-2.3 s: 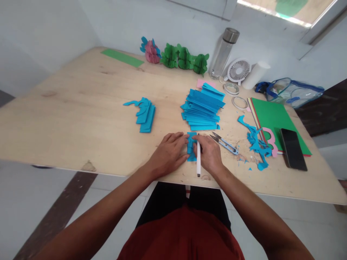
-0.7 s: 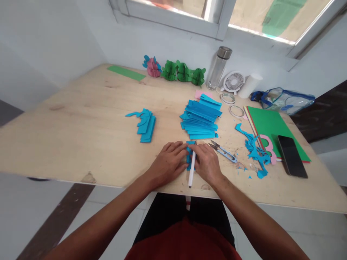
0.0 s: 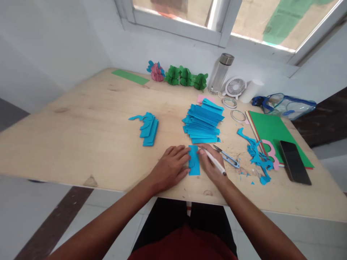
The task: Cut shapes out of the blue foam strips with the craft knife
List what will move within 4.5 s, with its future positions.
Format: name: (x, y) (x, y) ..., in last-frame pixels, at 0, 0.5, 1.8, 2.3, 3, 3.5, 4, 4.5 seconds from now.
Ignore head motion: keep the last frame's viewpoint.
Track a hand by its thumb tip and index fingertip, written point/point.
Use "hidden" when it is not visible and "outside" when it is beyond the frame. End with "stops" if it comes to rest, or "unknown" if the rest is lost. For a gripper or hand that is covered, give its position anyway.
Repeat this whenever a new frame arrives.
white pen: (214, 160) (207, 165) (198, 170) stops
right hand: (200, 152)/(195, 148) (198, 153)/(192, 146) (196, 158)/(189, 150) stops

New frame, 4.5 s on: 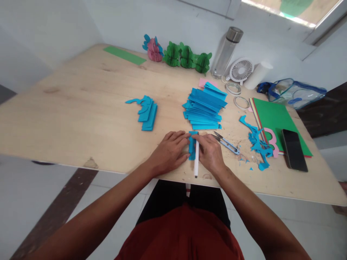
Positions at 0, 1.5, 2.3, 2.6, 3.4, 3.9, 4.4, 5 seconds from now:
white pen: (197, 157) (195, 156) (194, 158) (199, 152) (209, 132) (208, 133) stops
right hand: (198, 144)/(188, 135) (199, 145)/(189, 137) (200, 146)/(189, 138) (197, 142)/(191, 136) (194, 132)/(194, 133) stops

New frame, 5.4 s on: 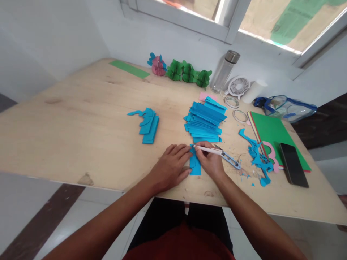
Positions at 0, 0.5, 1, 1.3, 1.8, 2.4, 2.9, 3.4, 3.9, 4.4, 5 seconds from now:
white pen: (209, 149) (211, 151) (212, 152) (213, 154) (213, 155) (215, 157) (216, 158) (218, 160) (218, 163) (216, 165) (216, 162)
right hand: (196, 147)/(194, 148) (198, 148)/(196, 150) (199, 149)/(196, 150) (199, 151)/(197, 151) (200, 152)/(197, 153) (202, 154)/(200, 156) (202, 156)/(201, 157) (203, 157)/(201, 158) (203, 160)/(201, 160) stops

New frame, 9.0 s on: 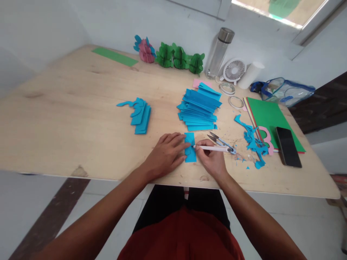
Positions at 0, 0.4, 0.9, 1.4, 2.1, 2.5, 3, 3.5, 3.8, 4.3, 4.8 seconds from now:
white pen: (212, 148) (212, 149) (212, 150) (213, 149) (212, 150) (213, 151) (213, 152) (214, 153) (214, 154) (215, 155) (215, 157)
right hand: (196, 147)/(196, 149) (196, 147)/(196, 149) (197, 149)/(196, 150) (197, 147)/(197, 149) (197, 149)/(196, 150) (198, 150)/(197, 151) (198, 150)/(197, 151) (199, 151)/(198, 153) (199, 153)/(198, 154) (200, 153)/(198, 154) (200, 155)/(199, 157)

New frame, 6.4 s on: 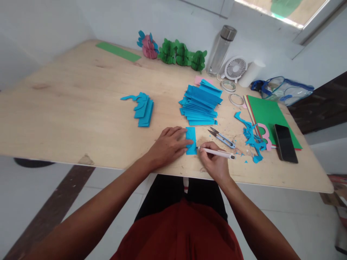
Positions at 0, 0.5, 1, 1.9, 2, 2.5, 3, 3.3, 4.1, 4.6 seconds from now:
white pen: (216, 152) (213, 157) (210, 157) (208, 160) (209, 160) (210, 160) (208, 161) (214, 158) (209, 159) (211, 159)
right hand: (201, 150)/(200, 152) (196, 154)/(196, 155) (193, 155)/(193, 156) (193, 155)/(192, 157) (193, 156)/(192, 157) (194, 156)/(193, 157) (193, 157)/(190, 158) (196, 155)/(195, 156) stops

